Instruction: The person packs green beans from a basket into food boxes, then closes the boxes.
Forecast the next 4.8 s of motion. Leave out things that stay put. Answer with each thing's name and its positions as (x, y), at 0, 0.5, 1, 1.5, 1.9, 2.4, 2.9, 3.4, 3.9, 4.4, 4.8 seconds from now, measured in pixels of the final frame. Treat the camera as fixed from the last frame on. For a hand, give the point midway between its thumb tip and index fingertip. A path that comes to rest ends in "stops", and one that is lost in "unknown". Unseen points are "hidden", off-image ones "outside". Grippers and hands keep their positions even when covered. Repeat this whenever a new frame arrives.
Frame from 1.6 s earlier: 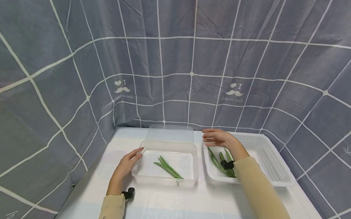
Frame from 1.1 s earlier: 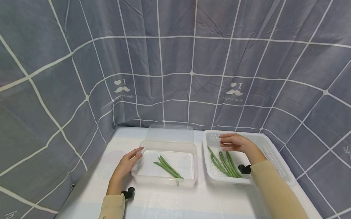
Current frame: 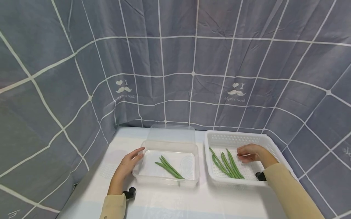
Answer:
green bean: (235, 165) (235, 165) (233, 166) (231, 166) (230, 166) (225, 158) (220, 148) (207, 146) (188, 145) (175, 154) (172, 160)
right hand: (237, 152) (233, 154) (226, 155) (221, 157) (221, 157) (217, 150) (212, 140) (199, 135) (181, 136) (168, 145) (164, 152)

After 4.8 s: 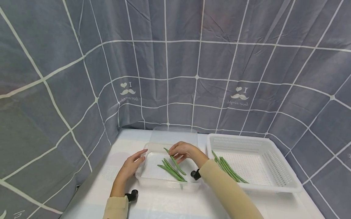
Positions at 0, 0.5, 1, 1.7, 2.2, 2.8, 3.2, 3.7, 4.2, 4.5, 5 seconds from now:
green bean: (175, 162) (172, 166) (163, 172) stops
right hand: (167, 155) (165, 160) (166, 158) (180, 142) (206, 140) (221, 147) (227, 151) (230, 158) (226, 161) (224, 162) (222, 163)

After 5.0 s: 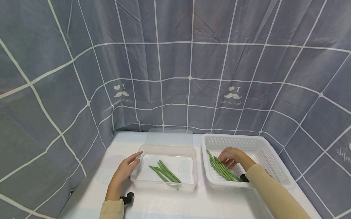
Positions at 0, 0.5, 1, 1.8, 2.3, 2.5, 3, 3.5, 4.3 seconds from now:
green bean: (225, 169) (223, 166) (217, 160) (197, 157) (183, 159) (179, 161) (172, 167) (170, 170) (170, 172)
right hand: (217, 162) (214, 158) (207, 149) (188, 144) (175, 146) (170, 148) (163, 155) (162, 161) (162, 164)

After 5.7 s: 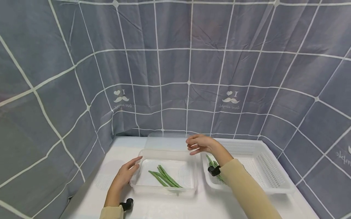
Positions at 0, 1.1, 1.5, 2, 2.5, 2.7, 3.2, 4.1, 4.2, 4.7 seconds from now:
green bean: (223, 173) (223, 173) (223, 173) (223, 173) (221, 173) (221, 173) (218, 171) (208, 160) (206, 160) (191, 159)
right hand: (185, 143) (216, 154) (219, 162) (217, 165) (214, 166) (214, 166) (213, 163) (200, 148) (198, 147) (184, 146)

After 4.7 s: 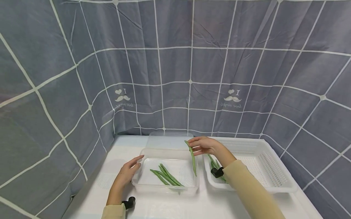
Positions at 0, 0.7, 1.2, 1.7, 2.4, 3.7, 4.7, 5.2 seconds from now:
green bean: (193, 158) (177, 165) (175, 170) (171, 175) stops
right hand: (186, 145) (170, 152) (167, 159) (166, 162) (179, 144) (215, 150) (220, 162) (215, 164)

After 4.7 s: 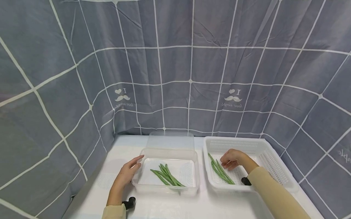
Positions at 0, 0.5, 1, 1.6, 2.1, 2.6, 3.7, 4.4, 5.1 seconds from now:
green bean: (224, 173) (222, 172) (220, 172) (219, 171) (218, 167) (216, 160) (185, 161) (175, 171) (172, 175)
right hand: (220, 163) (215, 165) (211, 166) (210, 163) (208, 158) (204, 149) (175, 148) (164, 160) (162, 167)

